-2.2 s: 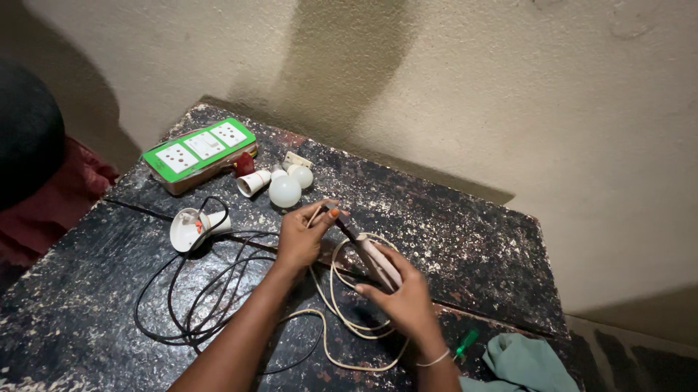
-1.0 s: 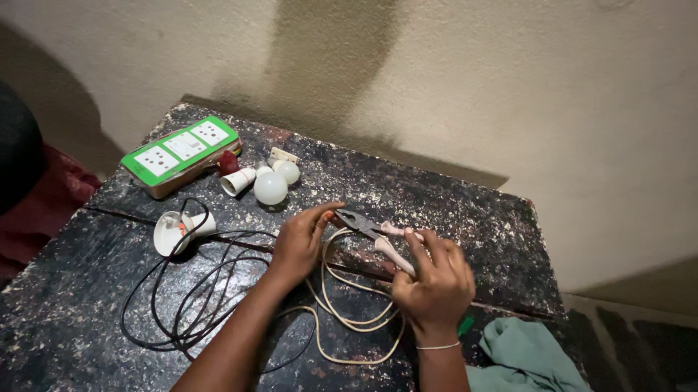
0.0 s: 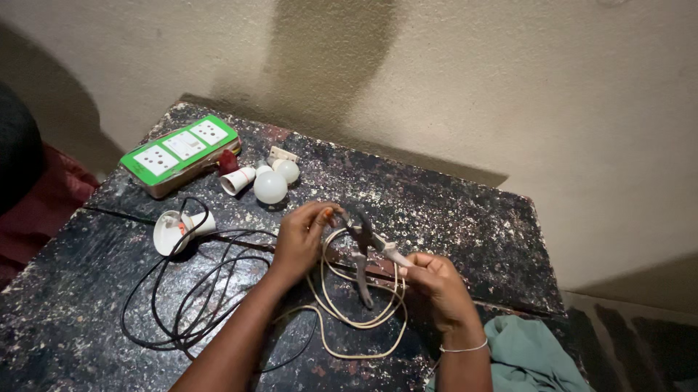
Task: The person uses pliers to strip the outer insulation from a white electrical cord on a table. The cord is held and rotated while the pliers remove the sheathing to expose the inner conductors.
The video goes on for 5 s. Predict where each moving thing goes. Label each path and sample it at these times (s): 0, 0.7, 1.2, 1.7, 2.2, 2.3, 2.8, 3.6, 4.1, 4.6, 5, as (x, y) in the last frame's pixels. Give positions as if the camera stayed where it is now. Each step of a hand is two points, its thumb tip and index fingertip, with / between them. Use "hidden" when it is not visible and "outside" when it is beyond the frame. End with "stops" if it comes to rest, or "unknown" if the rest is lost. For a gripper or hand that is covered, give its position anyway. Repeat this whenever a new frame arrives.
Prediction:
pliers with pale pink handles: (372, 249) (418, 229) (400, 235) (382, 246) (372, 254) (371, 254) (373, 251) (374, 249) (372, 249) (371, 250) (371, 262)
left hand: (330, 211)/(340, 208) (328, 211)/(343, 214) (335, 215)/(347, 206) (322, 210)/(341, 218) (336, 220)/(341, 210) stops
right hand: (405, 272)/(402, 272) (419, 288)/(415, 257) (401, 294)/(381, 248) (393, 303)/(369, 271) (392, 309)/(366, 281) (392, 310)/(365, 280) (390, 310)/(367, 283) (392, 301)/(375, 280) (386, 305)/(370, 278) (384, 305)/(372, 284) (384, 299)/(372, 284)

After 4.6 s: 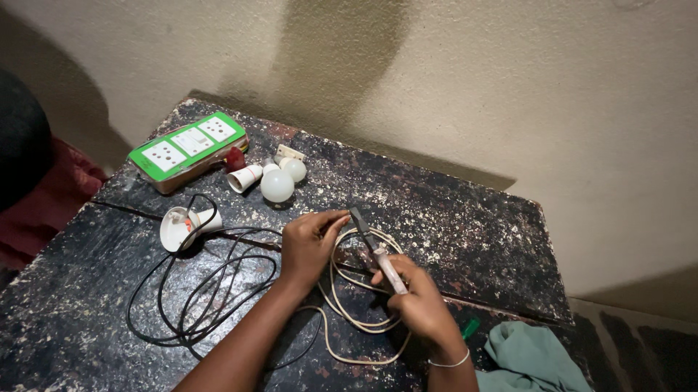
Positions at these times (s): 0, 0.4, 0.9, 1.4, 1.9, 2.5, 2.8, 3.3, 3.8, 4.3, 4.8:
pliers with pale pink handles: (377, 250) (377, 263) (383, 268) (375, 267) (381, 247) (377, 247) (402, 238) (449, 233) (456, 241) (456, 242) (450, 239)
white electrical cord: (354, 303) (354, 303) (348, 303) (349, 309) (352, 299) (349, 300) (354, 295) (361, 297) (358, 309) (367, 303) (385, 302)
left hand: (345, 221)/(344, 213) (347, 221)/(348, 216) (343, 248)/(346, 220) (332, 224)/(341, 212) (330, 212)/(338, 207) (334, 209)/(341, 205) (328, 208)/(335, 199) (345, 231)/(352, 220) (295, 214)/(305, 197) (297, 325)/(293, 327) (374, 264)/(383, 259)
right hand: (390, 307)/(378, 285) (390, 300)/(378, 285) (405, 278)/(391, 286) (395, 288)/(378, 279) (397, 297)/(382, 267) (399, 289)/(376, 266) (410, 281)/(400, 253) (454, 258)/(449, 233) (458, 256)/(455, 238) (454, 260)/(452, 240) (447, 254)/(447, 236)

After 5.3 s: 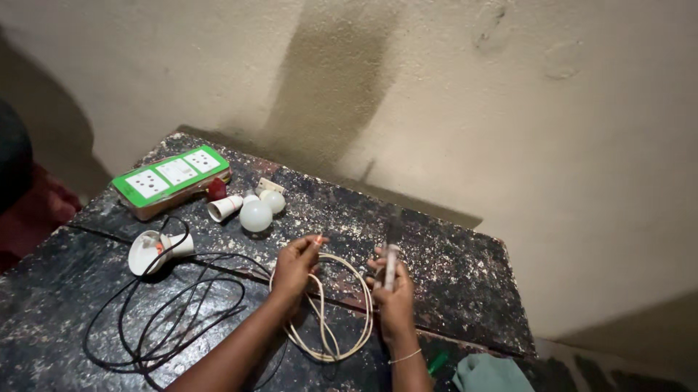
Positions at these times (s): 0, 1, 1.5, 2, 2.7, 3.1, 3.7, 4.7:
pliers with pale pink handles: (390, 257) (345, 253) (345, 253) (375, 265) (389, 244) (402, 252) (376, 249) (353, 256)
white electrical cord: (325, 308) (318, 304) (316, 307) (340, 323) (337, 330) (334, 321) (329, 329) (334, 338)
left hand: (319, 243)/(328, 242) (307, 233)/(309, 223) (308, 234)/(311, 226) (338, 254)/(347, 262) (335, 249)/(346, 252) (319, 239)/(321, 232) (337, 256)/(341, 246) (348, 276)/(353, 269)
right hand: (375, 292)/(375, 261) (364, 296)/(357, 263) (360, 295)/(355, 262) (383, 297)/(393, 276) (386, 285)/(394, 257) (386, 294)/(405, 260) (382, 287)/(385, 268) (365, 266)/(364, 256)

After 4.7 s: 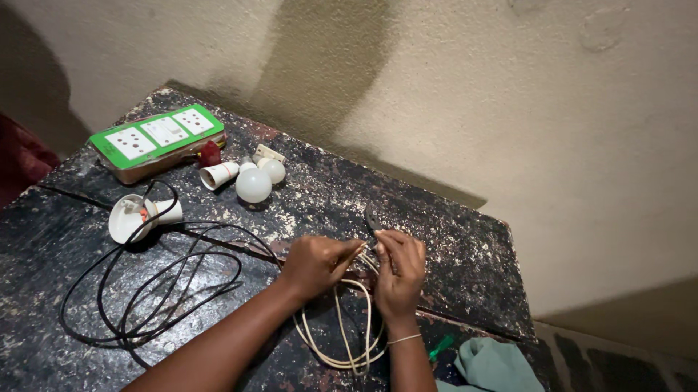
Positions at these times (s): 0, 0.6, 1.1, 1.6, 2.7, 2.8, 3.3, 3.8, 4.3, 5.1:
left hand: (357, 253)/(362, 245) (359, 252)/(364, 251) (358, 255)/(364, 249) (351, 256)/(363, 243) (359, 255)/(356, 252) (360, 255)/(356, 253) (357, 256)/(359, 250) (358, 264)/(363, 260) (354, 274)/(367, 263) (358, 257)/(365, 249)
right hand: (378, 243)/(377, 232) (380, 247)/(379, 241) (379, 247)/(378, 240) (369, 250)/(367, 243) (366, 250)/(366, 251) (364, 250)/(369, 247) (370, 263)/(373, 250) (357, 272)/(372, 254) (382, 266)/(379, 267) (379, 257)/(377, 238)

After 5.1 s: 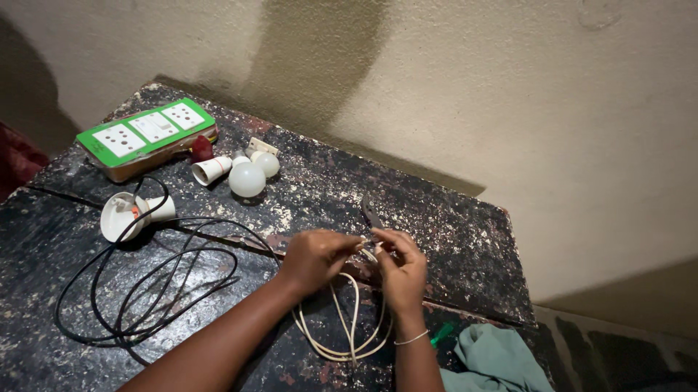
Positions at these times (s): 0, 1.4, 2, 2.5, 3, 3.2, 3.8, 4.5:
left hand: (355, 249)/(361, 241) (351, 242)/(354, 236) (350, 260)/(358, 246) (353, 261)/(365, 261) (349, 256)/(363, 246) (350, 263)/(366, 253) (357, 263)/(367, 261) (359, 249)/(365, 240)
right hand: (375, 250)/(373, 230) (365, 245)/(371, 238) (362, 265)/(368, 242) (380, 253)/(378, 243) (382, 246)/(373, 240) (378, 250)/(371, 247) (385, 258)/(378, 252) (380, 248)/(375, 248)

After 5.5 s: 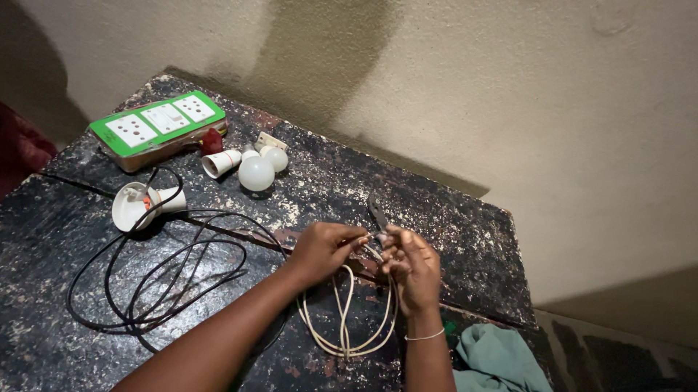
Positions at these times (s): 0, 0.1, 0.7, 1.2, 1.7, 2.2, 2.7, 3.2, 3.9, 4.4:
white electrical cord: (346, 302) (346, 302) (346, 301) (347, 304) (349, 304) (344, 299) (346, 301) (344, 298) (341, 316) (342, 314)
right hand: (403, 232)/(386, 230) (386, 241)/(398, 216) (386, 240)/(387, 232) (382, 244)/(382, 238) (378, 243)/(371, 242) (375, 246)/(380, 220) (390, 233)/(390, 235) (384, 243)/(389, 216) (380, 236)/(378, 243) (385, 229)/(375, 232)

